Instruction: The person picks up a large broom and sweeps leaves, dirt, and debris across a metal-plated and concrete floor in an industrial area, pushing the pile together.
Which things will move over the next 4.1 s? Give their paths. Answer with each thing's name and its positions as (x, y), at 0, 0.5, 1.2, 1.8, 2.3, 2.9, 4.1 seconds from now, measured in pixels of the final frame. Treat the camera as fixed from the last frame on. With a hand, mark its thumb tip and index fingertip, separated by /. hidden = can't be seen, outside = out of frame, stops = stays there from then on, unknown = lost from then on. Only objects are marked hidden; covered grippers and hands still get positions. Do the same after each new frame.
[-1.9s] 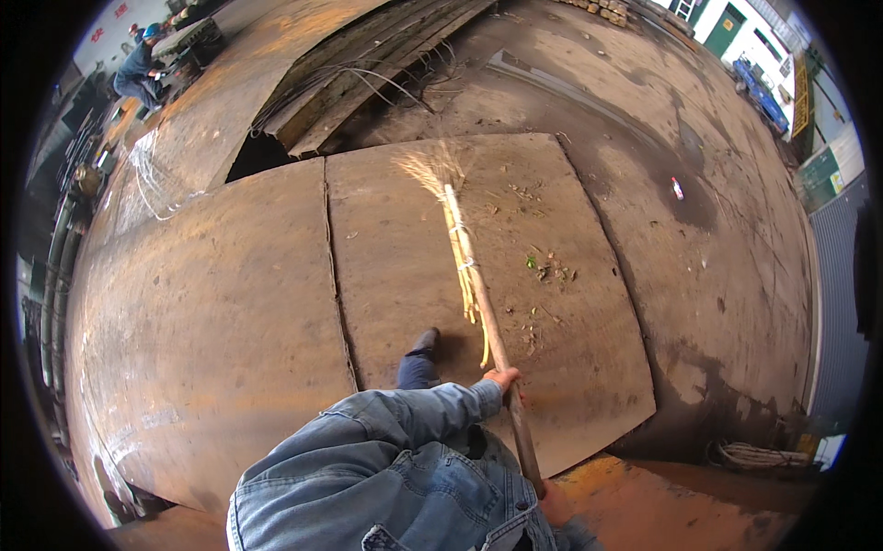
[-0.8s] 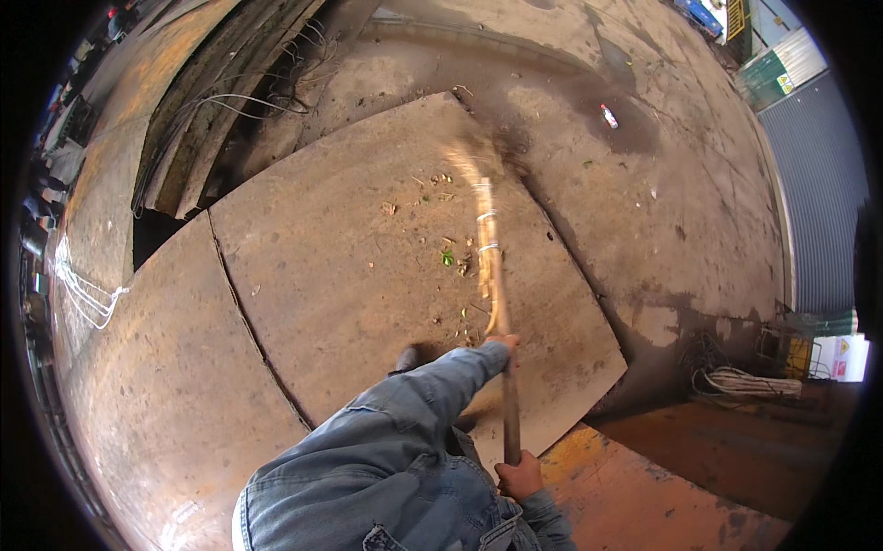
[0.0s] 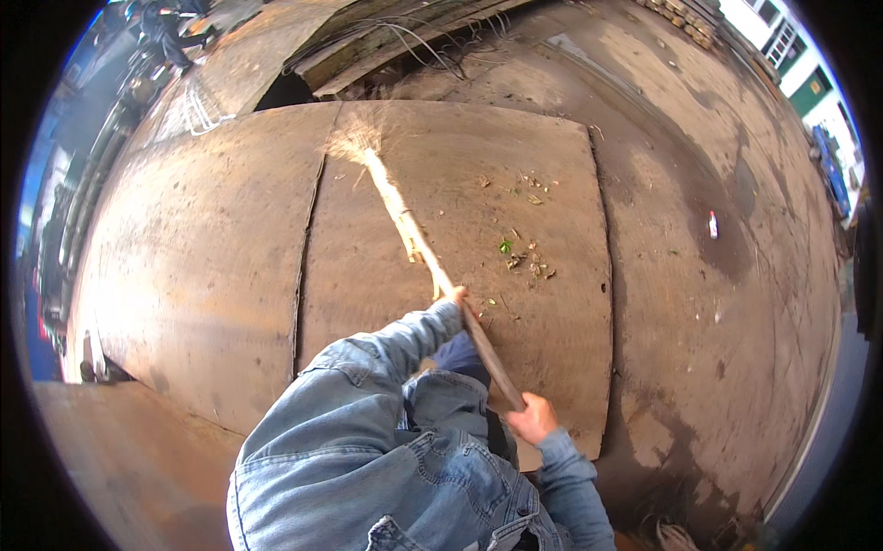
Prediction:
twig broom with wooden handle: (422, 248) (503, 292) (704, 361) (656, 329) (638, 360) (712, 381) (668, 436)
pile of leaves and debris: (523, 258) (523, 258) (523, 258) (523, 258) (523, 258) (707, 308) (703, 282)
left hand: (466, 291)/(466, 300) (534, 321)/(533, 328) (688, 435)/(678, 433) (677, 367)/(675, 370) (648, 364)/(648, 366) (737, 421)/(735, 425) (677, 422)/(676, 422)
right hand: (509, 415)/(518, 410) (617, 402)/(620, 395) (653, 516)/(652, 520) (706, 436)/(707, 432) (716, 398)/(716, 391) (753, 466)/(754, 463) (732, 434)/(731, 429)

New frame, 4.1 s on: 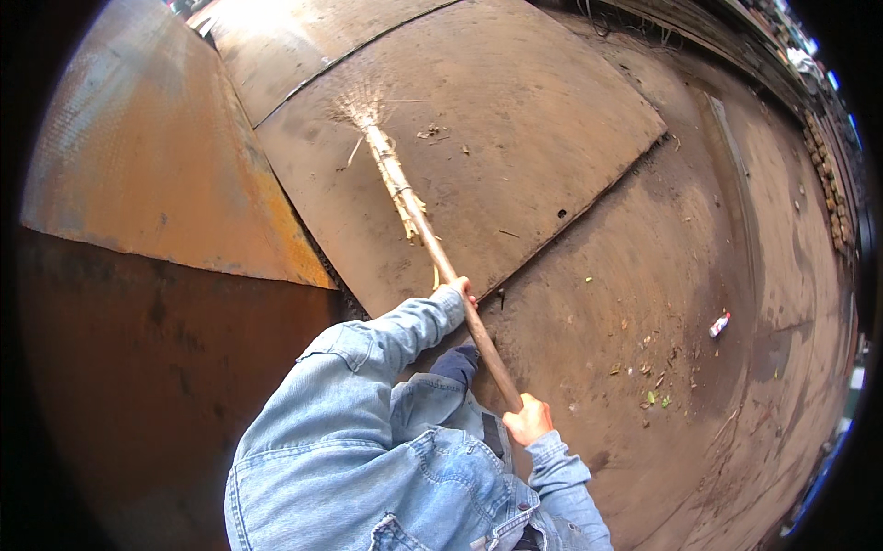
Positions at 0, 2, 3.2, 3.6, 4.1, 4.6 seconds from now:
twig broom with wooden handle: (430, 244) (462, 378) (574, 520) (600, 518) (483, 459) (500, 483)
left hand: (468, 285)/(468, 291) (486, 427)/(482, 443) outside outside (498, 450)/(496, 451) (516, 482)/(514, 484)
right hand: (511, 413)/(520, 409) (514, 541)/(521, 537) outside outside outside outside

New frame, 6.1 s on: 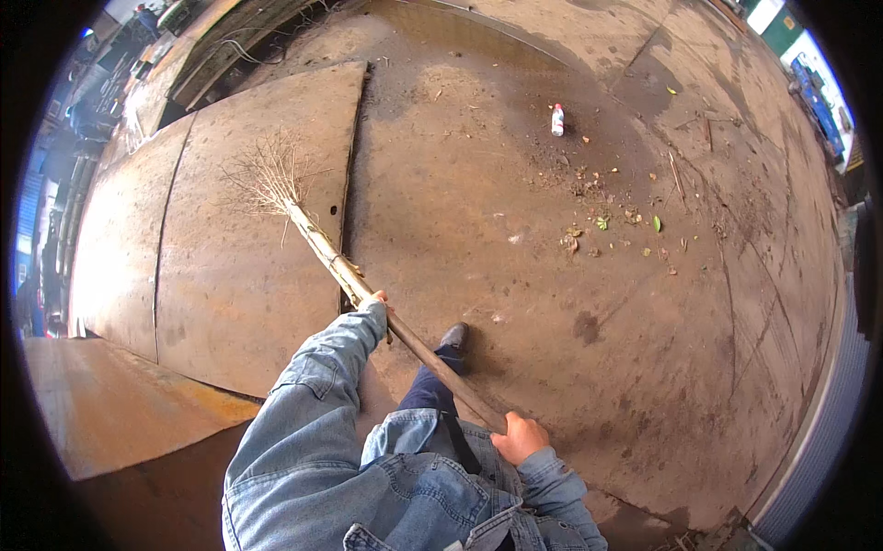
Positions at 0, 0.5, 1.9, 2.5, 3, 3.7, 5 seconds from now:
twig broom with wooden handle: (364, 295) (486, 308) (347, 180) (320, 155) (291, 111) (276, 168) (279, 72)
left hand: (380, 294)/(385, 296) (500, 371)/(497, 374) (366, 223)/(366, 231) (328, 215)/(323, 218) (304, 139)/(302, 144) (261, 227)/(263, 234) (282, 106)/(280, 114)
right hand: (500, 436)/(513, 428) (469, 545)/(482, 542) (327, 354)/(343, 359) (256, 361)/(269, 368) (228, 206)/(240, 216) (184, 349)/(196, 358) (195, 169)/(203, 175)

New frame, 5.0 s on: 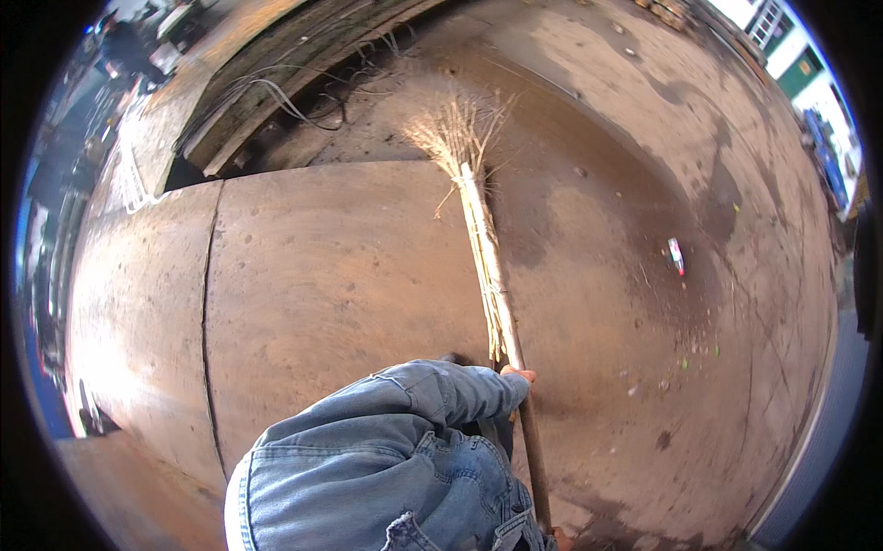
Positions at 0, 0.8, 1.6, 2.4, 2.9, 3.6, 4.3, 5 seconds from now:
twig broom with wooden handle: (498, 296) (385, 192) (369, 102) (391, 102) (484, 110) (457, 118) (419, 119) (342, 133)
left hand: (532, 376)/(526, 382) (440, 209)/(441, 218) (393, 114)/(396, 118) (414, 121)/(417, 126) (551, 108)/(558, 114) (531, 127)/(527, 142) (479, 132)/(468, 141) (378, 144)/(381, 150)
right hand: (538, 537)/(544, 534) (599, 231)/(605, 222) (500, 69)/(503, 64) (508, 82)/(512, 76) (701, 114)/(702, 108) (653, 163)/(660, 156) (584, 214)/(591, 209) (496, 128)/(502, 130)

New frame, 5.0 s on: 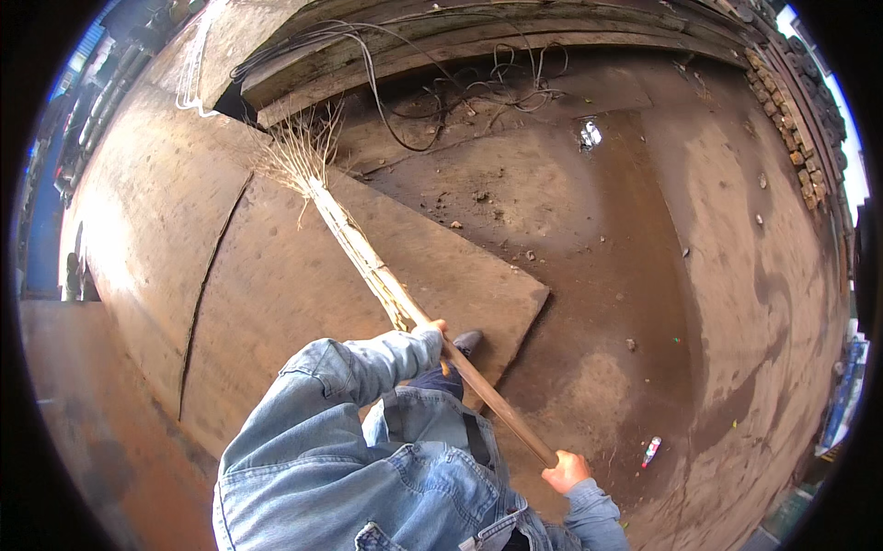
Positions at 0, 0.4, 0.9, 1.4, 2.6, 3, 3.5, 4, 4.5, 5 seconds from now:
twig broom with wooden handle: (403, 300) (452, 313) (533, 397) (495, 301) (483, 281) (498, 301) (540, 283) (495, 273) (509, 318) (530, 280)
left hand: (443, 327)/(442, 335) (485, 346)/(482, 356) (565, 479)/(558, 482) (519, 363)/(513, 368) (492, 317)/(491, 324) (527, 385)/(521, 388) (561, 309)/(560, 321) (527, 331)/(523, 338) (526, 414)/(519, 420) (550, 293)/(549, 304)
right hand: (550, 471)/(557, 464) (533, 509)/(542, 503) outside (524, 526)/(534, 518) (506, 501)/(514, 497) (528, 547)/(542, 545) (582, 539)/(598, 532) (540, 527)/(552, 522) outside (612, 499)/(626, 495)

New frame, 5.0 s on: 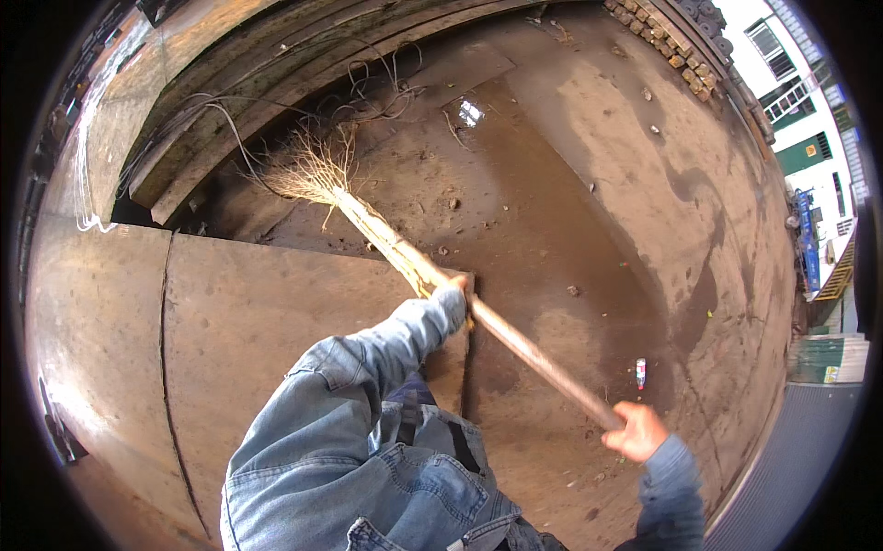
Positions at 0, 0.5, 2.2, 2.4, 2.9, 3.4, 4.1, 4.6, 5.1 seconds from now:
twig broom with wooden handle: (439, 280) (449, 291) (427, 374) (445, 328) (412, 297) (429, 400) (410, 415) (547, 404) (527, 379)
left hand: (466, 282)/(469, 292) (501, 341)/(502, 351) (462, 440)/(461, 445) (457, 415)/(455, 414) (424, 332)/(421, 335) (420, 483)/(416, 486) (450, 441)/(451, 446) (580, 453)/(579, 455) (556, 409)/(558, 413)
right hand: (604, 439)/(616, 430) (581, 523)/(591, 512) outside outside (403, 506)/(423, 505) outside outside outside (622, 517)/(629, 511)

